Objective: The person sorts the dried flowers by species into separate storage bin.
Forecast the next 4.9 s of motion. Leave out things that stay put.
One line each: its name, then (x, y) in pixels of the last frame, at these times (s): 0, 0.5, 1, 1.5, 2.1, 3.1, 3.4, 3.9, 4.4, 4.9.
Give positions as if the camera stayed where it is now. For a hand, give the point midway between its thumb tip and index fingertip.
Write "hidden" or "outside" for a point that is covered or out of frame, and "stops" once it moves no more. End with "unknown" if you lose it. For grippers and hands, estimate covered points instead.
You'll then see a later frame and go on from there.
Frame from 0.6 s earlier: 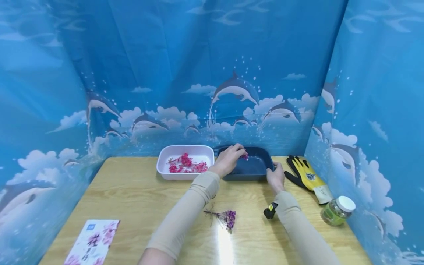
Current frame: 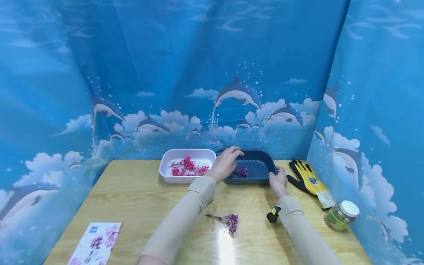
purple dried flower sprig: (230, 221) (230, 221) (230, 221) (230, 221) (232, 221) (237, 205) (239, 198) (248, 185) (255, 176) (257, 169)
left hand: (240, 158) (239, 168) (240, 198) (234, 223) (232, 224) (237, 207) (238, 200) (245, 186) (254, 176) (255, 167)

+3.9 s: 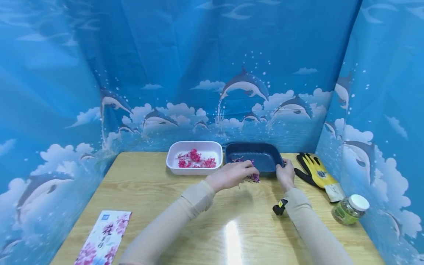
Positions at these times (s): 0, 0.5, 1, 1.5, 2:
purple dried flower sprig: (254, 177) (262, 168) (264, 161) stops
left hand: (251, 178) (260, 168) (262, 160) (260, 159) (263, 152)

